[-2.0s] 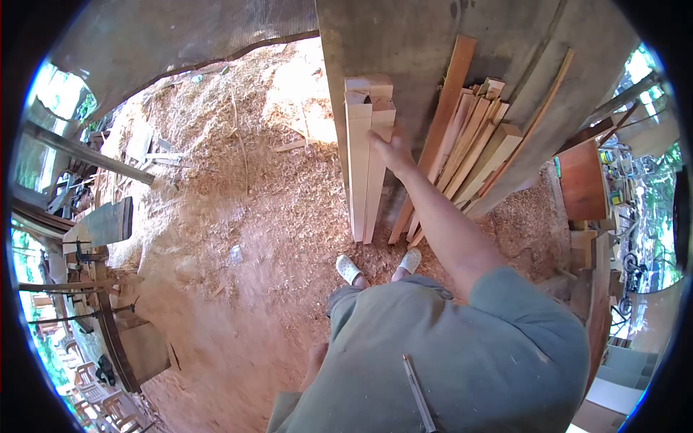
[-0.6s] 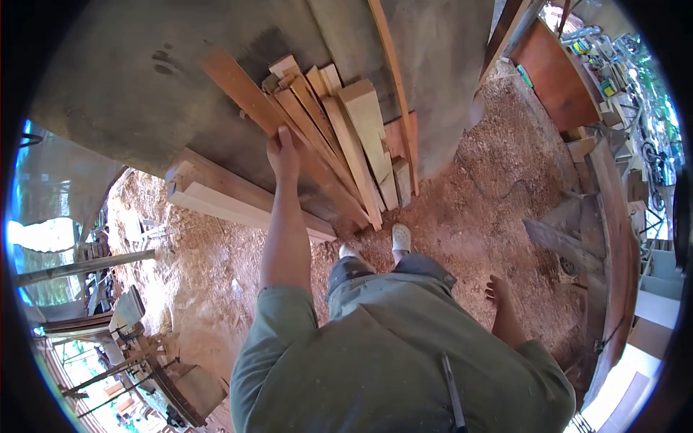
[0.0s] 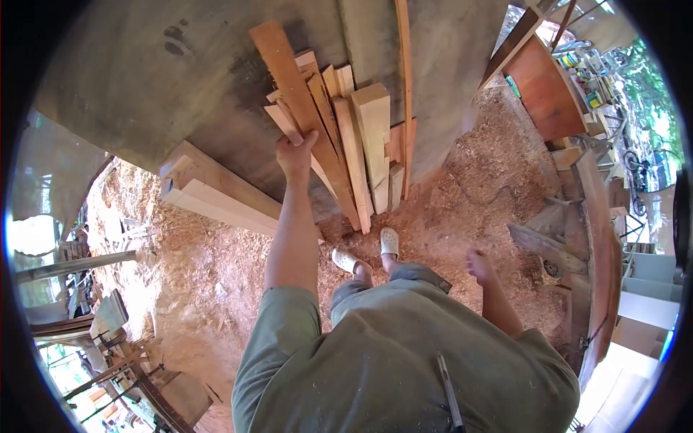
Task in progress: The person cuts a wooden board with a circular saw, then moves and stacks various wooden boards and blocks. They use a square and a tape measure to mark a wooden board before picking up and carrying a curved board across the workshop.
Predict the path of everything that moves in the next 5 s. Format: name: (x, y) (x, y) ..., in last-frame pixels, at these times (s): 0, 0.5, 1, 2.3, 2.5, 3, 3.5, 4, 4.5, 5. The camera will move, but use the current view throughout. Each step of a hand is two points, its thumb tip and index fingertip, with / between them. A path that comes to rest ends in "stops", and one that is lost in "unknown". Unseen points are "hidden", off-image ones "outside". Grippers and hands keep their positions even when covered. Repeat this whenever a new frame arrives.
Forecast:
bundle of wooden offcut strips: (330, 141) (327, 145) (327, 130) (322, 131) (322, 131) (314, 123) (299, 138) (307, 166) (381, 225) (532, 222)
long flat wooden plank: (305, 117) (324, 112) (334, 108) (334, 113) (334, 113) (328, 102) (313, 109) (324, 129) (458, 240) (599, 235)
left hand: (313, 135)/(297, 139) (328, 139)/(317, 142) (353, 133)/(332, 135) (322, 202)/(322, 202) (319, 153)/(318, 151) (318, 118)/(307, 111) (272, 131)/(278, 122) (302, 184)/(292, 155) (400, 233)/(380, 199) (541, 245)/(541, 210)
right hand: (468, 252)/(467, 253) (459, 226)/(458, 225) (402, 156)/(408, 151) (469, 218)/(468, 220) (411, 183)/(410, 170) (336, 165)/(353, 149) (334, 158)/(343, 133) (332, 178)/(326, 143) (405, 215)/(385, 205) (527, 245)/(523, 224)

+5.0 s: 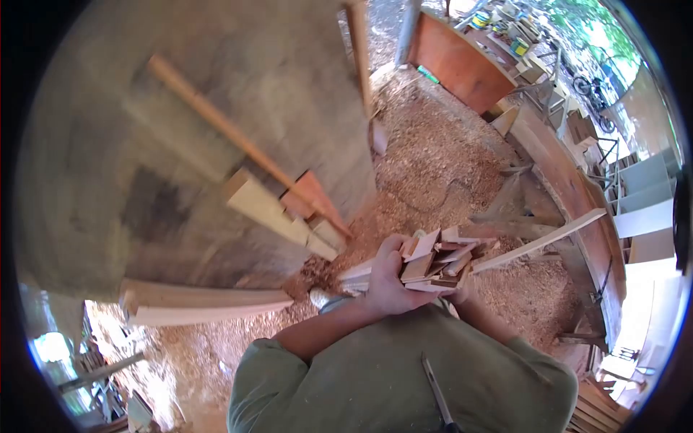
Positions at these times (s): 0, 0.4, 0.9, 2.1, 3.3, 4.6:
bundle of wooden offcut strips: (428, 260) (528, 198) (527, 83) (408, 33) (381, 64) (372, 66)
long flat wooden plank: (525, 247) (605, 189) (569, 53) (435, 11) (391, 38) hidden
left hand: (440, 287)/(423, 250) (551, 199)/(542, 168) (530, 70)/(517, 51) (404, 10)/(395, 4) (380, 53)/(370, 54) (390, 111)/(383, 120)
right hand: (437, 280)/(430, 256) (523, 220)/(527, 190) (519, 82)/(523, 71) (400, 28)/(398, 25) (393, 37)/(398, 44) (410, 59)/(401, 62)

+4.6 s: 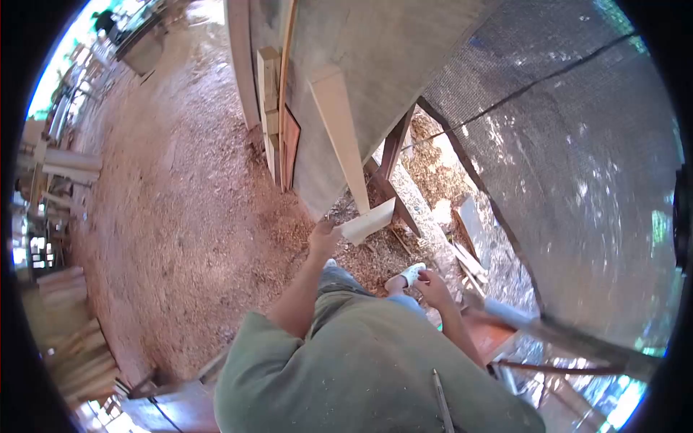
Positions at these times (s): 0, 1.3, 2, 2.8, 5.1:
wooden pole with plywood blade: (346, 152) (494, 324) (495, 332) stops
long thin wooden strip: (284, 87) (284, 87) (284, 87) (306, 106) hidden
left hand: (342, 226)/(337, 218) (408, 274)/(401, 256) (307, 218)/(297, 218) (266, 158)/(266, 161) (245, 183)/(239, 186)
right hand: (417, 278)/(421, 269) (534, 329)/(538, 327) (376, 257)/(387, 247) (300, 129)/(303, 127) (373, 249)/(376, 250)

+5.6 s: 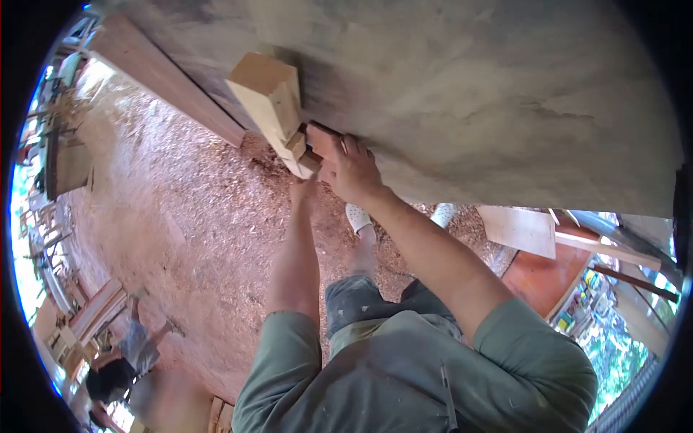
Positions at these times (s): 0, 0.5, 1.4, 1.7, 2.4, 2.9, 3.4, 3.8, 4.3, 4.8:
small reddish wooden panel: (325, 144) (352, 200) (558, 207) (567, 197) hidden hidden hidden hidden hidden hidden
short wooden block: (309, 165) (314, 182) (406, 228) (448, 235) (475, 224) (519, 212) (512, 137) hidden hidden hidden
thick notched pale wooden beam: (271, 108) (271, 108) (271, 108) (271, 108) (271, 108) (271, 108) (271, 108) (271, 108) (271, 108) (281, 127)
left hand: (316, 171)/(312, 173) (331, 182)/(317, 190) (408, 243)/(390, 247) (463, 254)/(449, 258) (495, 246)/(480, 246) (553, 255)/(538, 253) (538, 133)/(527, 137) (524, 164)/(519, 173) (377, 213)/(363, 210) (290, 116)/(265, 93)
right hand: (334, 165)/(341, 136) (379, 223)/(378, 217) (605, 236)/(604, 230) (615, 218)/(614, 211) (543, 173)/(541, 166) (499, 274)/(499, 273) (528, 281)/(524, 280) (511, 298)/(508, 299) (539, 242)/(536, 238) (478, 259)/(478, 246)

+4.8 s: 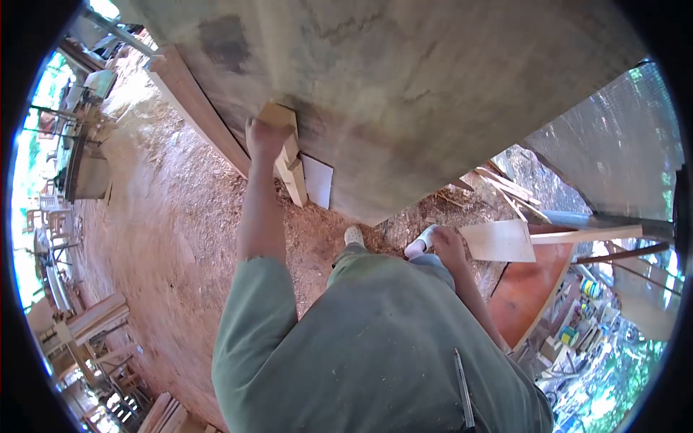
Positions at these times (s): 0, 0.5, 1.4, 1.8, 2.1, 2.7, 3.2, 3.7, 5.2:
thick notched pale wooden beam: (284, 149) (353, 233) (632, 255) (599, 192) (533, 200) (504, 176) stops
thin white panel: (317, 180) (317, 180) (317, 180) (317, 180) (317, 180) (317, 180) (317, 180) (317, 178) (554, 205)
narrow wooden batten: hidden (303, 134) (303, 134) (303, 134) (303, 134) (303, 134) (303, 134) (285, 137) (621, 207)
left hand: (289, 134)/(274, 120) (360, 249)/(361, 217) (451, 137)/(438, 105) (368, 143)/(347, 133) (350, 183)/(333, 180) (324, 252)/(309, 253) (328, 215)/(318, 218) (291, 109)/(276, 106) (591, 215)/(624, 208)
right hand: (432, 238)/(434, 230) (369, 270)/(375, 208) unknown

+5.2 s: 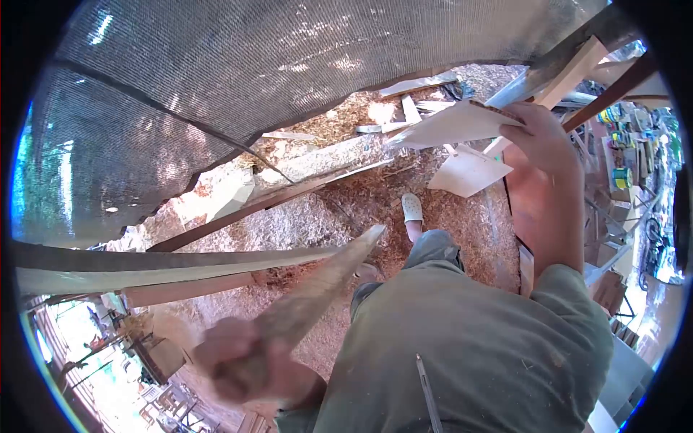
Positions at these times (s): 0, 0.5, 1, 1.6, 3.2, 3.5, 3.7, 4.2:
thin white panel: (455, 126) (497, 132) (502, 147) (396, 103) hidden hidden hidden hidden
narrow wooden batten: (309, 298) (455, 35) (367, 126) hidden hidden hidden hidden hidden
left hand: (271, 342)/(229, 374) (304, 97)/(274, 105) (371, 142)/(360, 146) (371, 280)/(360, 279) (297, 371)/(306, 369) (321, 397)/(322, 394) (309, 396)/(310, 394) (284, 412)/(288, 410)
right hand: (506, 131)/(507, 122) (561, 153)/(559, 137) (556, 169)/(556, 156) (416, 99)/(415, 94) (270, 287)/(273, 282) (239, 333)/(242, 331) (223, 377)/(226, 373) (217, 363)/(218, 360)

